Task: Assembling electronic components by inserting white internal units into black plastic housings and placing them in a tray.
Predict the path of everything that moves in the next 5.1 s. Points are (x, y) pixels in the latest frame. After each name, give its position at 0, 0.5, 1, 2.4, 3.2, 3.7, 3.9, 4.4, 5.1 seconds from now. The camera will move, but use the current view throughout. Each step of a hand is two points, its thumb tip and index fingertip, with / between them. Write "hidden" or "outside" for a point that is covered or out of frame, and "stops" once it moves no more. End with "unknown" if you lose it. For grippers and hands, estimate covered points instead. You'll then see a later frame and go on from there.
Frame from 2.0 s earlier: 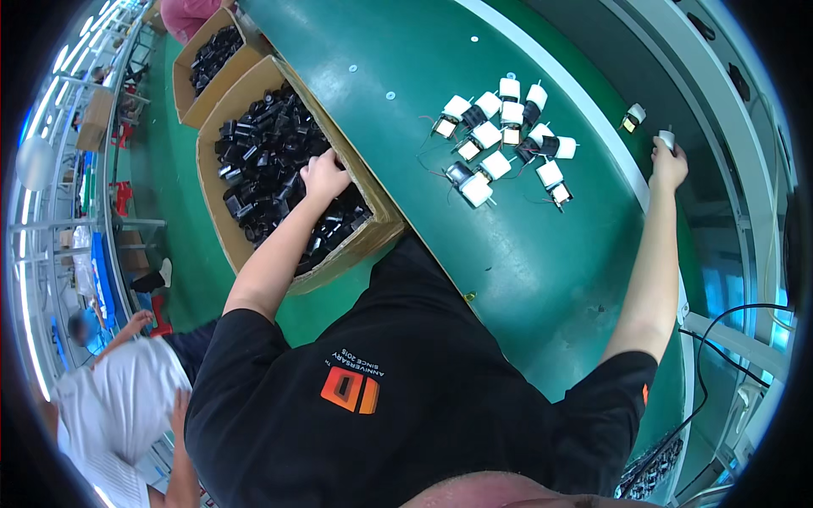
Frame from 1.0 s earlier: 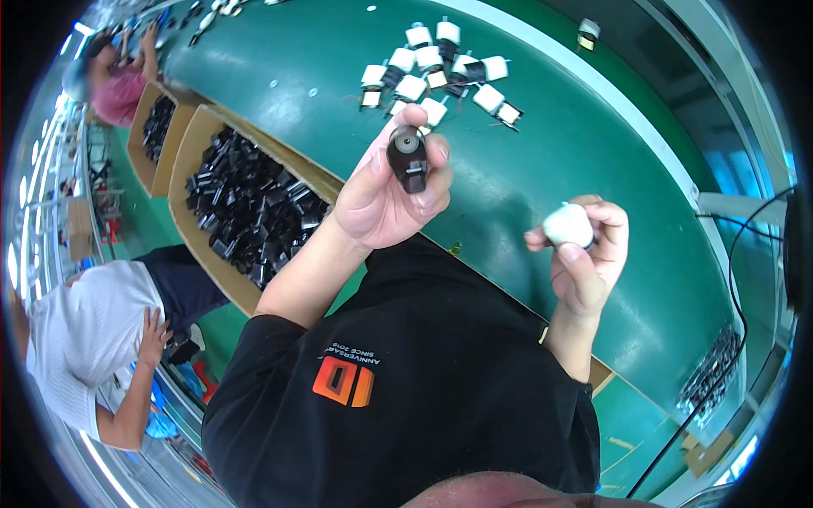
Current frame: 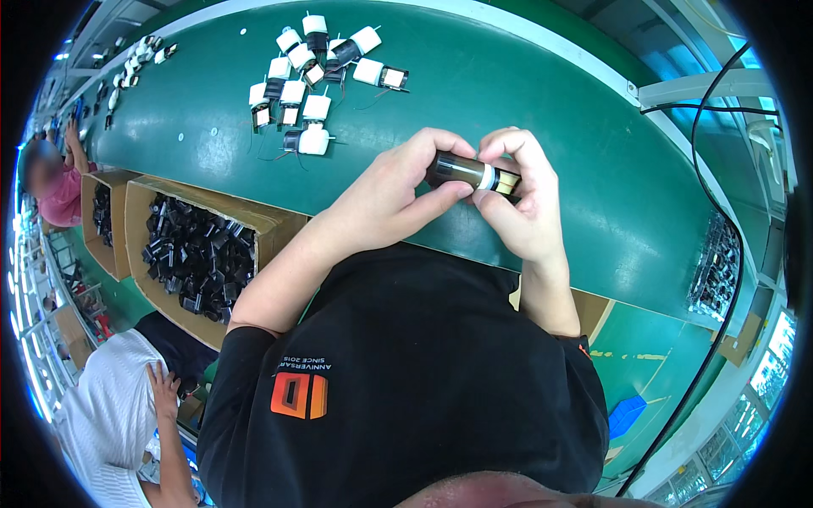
white internal unit with black base: (498, 180) hidden hidden (552, 310) hidden hidden hidden hidden hidden
black plastic housing: (455, 170) (516, 203) (513, 212) (551, 320) hidden hidden hidden hidden hidden
white internal unit with black base: outside outside outside outside (587, 19) (499, 151) (484, 188) (491, 204) (510, 191)
black plastic housing: hidden hidden hidden hidden (224, 219) (251, 214) (316, 188) (423, 185) (462, 196)
left hand: (456, 194)/(463, 150) (516, 233)/(537, 180) (505, 236)/(530, 182) (178, 218)/(177, 212) (233, 218)/(215, 212) (226, 250)/(239, 187) (260, 155)/(313, 163) (419, 212)/(434, 157) (460, 227)/(478, 165)
right hand: (480, 188)/(488, 157) (526, 183)/(500, 145) (537, 194)/(511, 150) (546, 333)/(550, 309) (579, 18)/(596, 20) (514, 175)/(529, 130) (480, 215)/(489, 163) (478, 214)/(481, 186) (487, 205)/(494, 168)

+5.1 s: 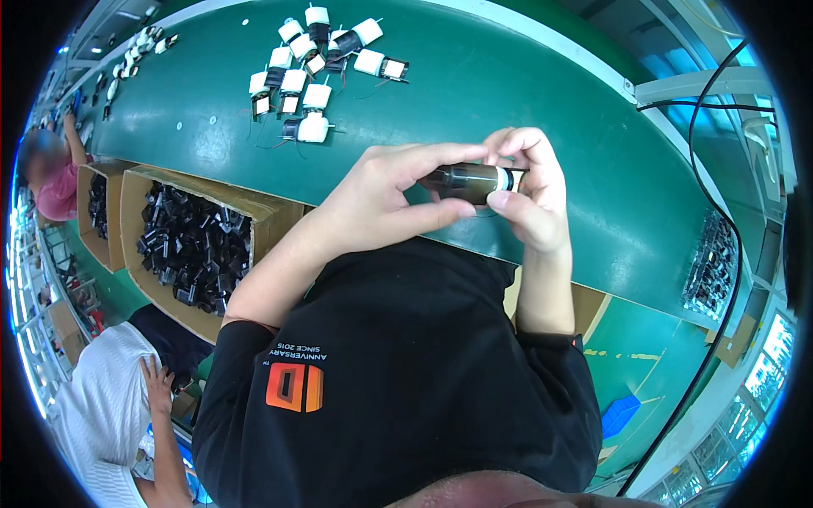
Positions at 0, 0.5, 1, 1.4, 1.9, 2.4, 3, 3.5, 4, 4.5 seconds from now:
white internal unit with black base: (509, 180) (500, 170) (489, 159) (479, 150) (526, 242) hidden hidden hidden hidden hidden
black plastic housing: (462, 182) (513, 201) (503, 200) (519, 182) (560, 271) hidden hidden hidden hidden hidden
white internal unit with black base: outside outside outside outside outside outside outside (500, 61) (500, 185) (500, 178)
black plastic housing: hidden hidden hidden hidden hidden hidden (191, 216) (251, 139) (433, 169) (461, 180)
left hand: (460, 213)/(479, 151) (519, 233)/(545, 165) (503, 223)/(534, 167) (496, 227)/(515, 101) (396, 218)/(383, 116) (229, 215)/(224, 204) (175, 222)/(183, 209) (227, 154)/(245, 108) (423, 193)/(438, 147) (461, 220)/(476, 150)
right hand: (487, 192)/(494, 155) (519, 170)/(500, 144) (535, 193)/(503, 133) (519, 218)/(499, 125) (561, 308)/(556, 235) (516, 295)/(515, 283) outside (544, 77)/(536, 48) (493, 199)/(490, 167) (500, 185)/(500, 153)

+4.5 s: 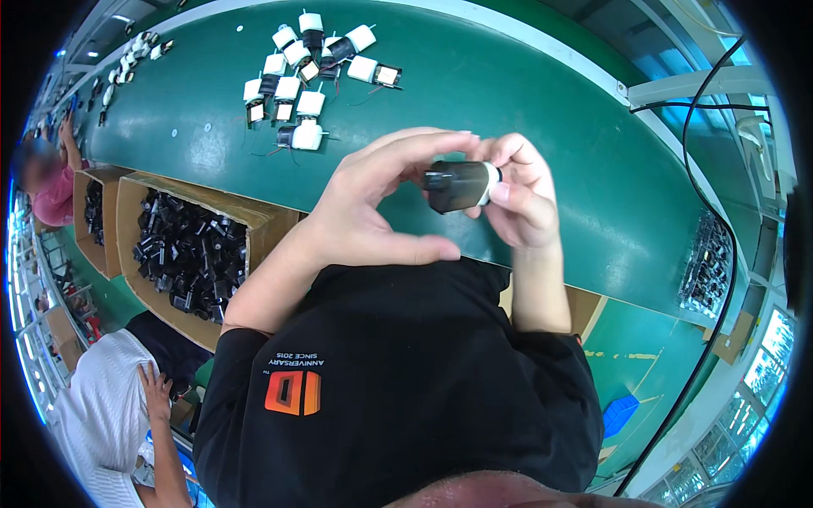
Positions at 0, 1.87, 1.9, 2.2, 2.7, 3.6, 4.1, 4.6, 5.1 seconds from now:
black plastic housing: (453, 185) (495, 210) (496, 209) (497, 206) (494, 204) (492, 212) (494, 209) (413, 171) (421, 163)
white internal unit with black base: outside outside outside outside outside outside outside (598, 33) (603, 35)
left hand: (454, 225)/(467, 156) (491, 231)/(521, 176) (491, 231)/(521, 176) (485, 232)/(518, 173) (483, 231)/(514, 172) (478, 237)/(513, 179) (483, 232)/(516, 176) (433, 210)/(424, 122) (433, 197)/(429, 113)
right hand: (492, 190)/(492, 157) (523, 190)/(499, 164) (525, 191)/(499, 165) (526, 188)/(499, 161) (517, 191)/(500, 165) (528, 197)/(500, 168) (513, 192)/(503, 168) (563, 34)/(596, 28) (600, 40)/(604, 39)

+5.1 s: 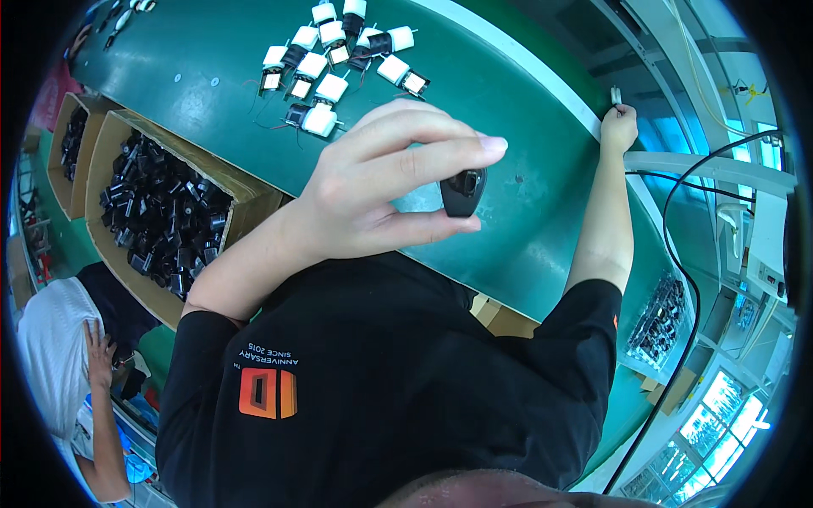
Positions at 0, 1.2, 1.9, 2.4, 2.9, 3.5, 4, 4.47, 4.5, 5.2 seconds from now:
white internal unit with black base: hidden hidden hidden hidden (514, 172) (523, 177) (527, 189) hidden hidden hidden
black plastic housing: (462, 190) (505, 220) (503, 218) (474, 216) (527, 221) (537, 220) (538, 233) hidden hidden hidden
white internal unit with black base: (617, 100) (441, 103) stops
left hand: (458, 223)/(492, 150) (503, 242)/(543, 187) (502, 244)/(539, 187) (470, 233)/(503, 192) (506, 260)/(527, 129) (512, 260)/(544, 156) (505, 268)/(537, 173) (186, 179)/(182, 168) (197, 183)/(192, 167) (223, 218)/(219, 202)
right hand: (613, 104)/(616, 103) (509, 184)/(479, 159) (503, 180)/(472, 160) (505, 220)/(523, 137) (525, 258)/(512, 168) (540, 257)/(522, 174) (542, 275)/(531, 194) (481, 325)/(487, 309) (481, 324)/(486, 309) outside

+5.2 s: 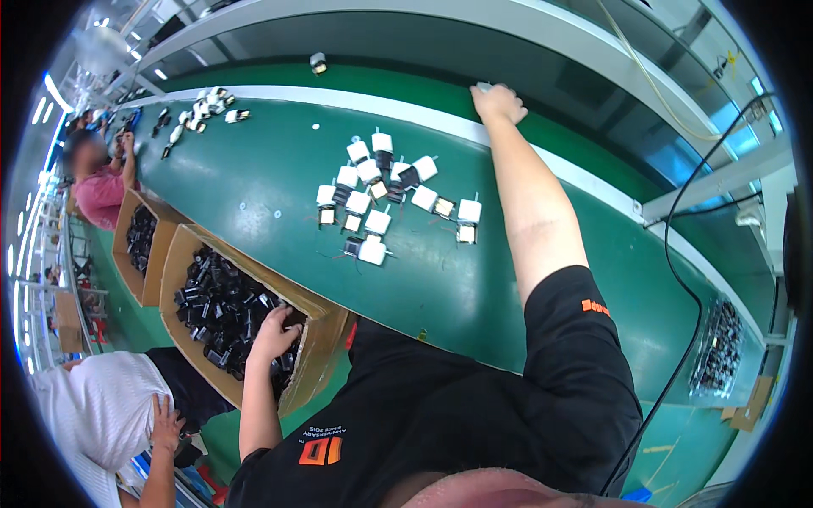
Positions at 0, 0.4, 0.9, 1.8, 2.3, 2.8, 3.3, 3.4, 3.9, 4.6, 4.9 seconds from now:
white internal unit with black base: (484, 89) (517, 130) (546, 277) (519, 311) (527, 299) hidden hidden hidden hidden hidden (518, 270)
black plastic housing: hidden (253, 306) (361, 269) (471, 301) (501, 304) (535, 320) (539, 326) (539, 327) (536, 323) (538, 324) (524, 314)
left hand: (295, 325)/(291, 311) (241, 294)/(247, 283) (346, 271)/(361, 243) (469, 316)/(484, 287) (496, 334)/(516, 280) (530, 339)/(553, 299) (530, 346)/(557, 302) (530, 348)/(559, 304) (528, 345)/(559, 302) (522, 342)/(555, 301) (512, 323)/(544, 294)
right hand: (474, 89)/(497, 92) (512, 138)/(515, 122) (549, 293)/(557, 261) (504, 319)/(511, 300) (524, 308)/(524, 279) (543, 302)/(535, 282) (544, 300)/(532, 277) (549, 308)/(539, 279) (550, 309)/(536, 280) (577, 327)/(551, 289) (539, 328)/(543, 262)

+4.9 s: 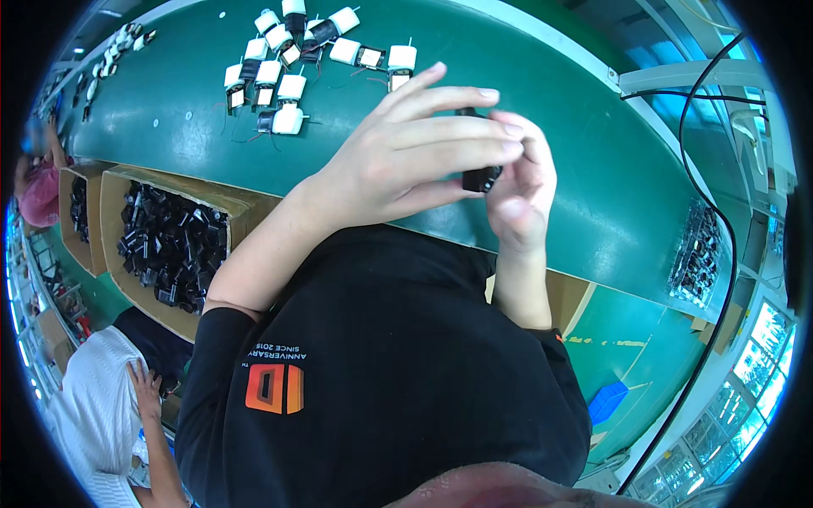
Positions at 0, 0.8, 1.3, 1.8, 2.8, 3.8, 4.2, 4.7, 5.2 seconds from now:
white internal unit with black base: (469, 117) (522, 280) hidden hidden hidden hidden hidden hidden hidden
black plastic housing: (481, 174) (540, 313) hidden hidden hidden hidden hidden hidden hidden
white internal unit with black base: hidden hidden outside outside (466, 134) (484, 181) (489, 173) hidden hidden
black plastic housing: hidden hidden hidden hidden (228, 221) (415, 166) (432, 166) (506, 194) (510, 206)
left hand: (467, 187)/(508, 144) (319, 206)/(291, 119) (220, 207)/(209, 189) (226, 198)/(215, 189) (234, 230)/(234, 210) (403, 194)/(439, 145) (424, 188)/(453, 142) (503, 226)/(543, 160) (511, 233)/(549, 174)
right hand: (504, 194)/(503, 110) (537, 322)/(531, 274) (500, 281)/(494, 269) outside (481, 143)/(490, 116) (472, 198)/(477, 164) (466, 184)/(468, 152) (509, 169)/(497, 138) (521, 178)/(484, 147)

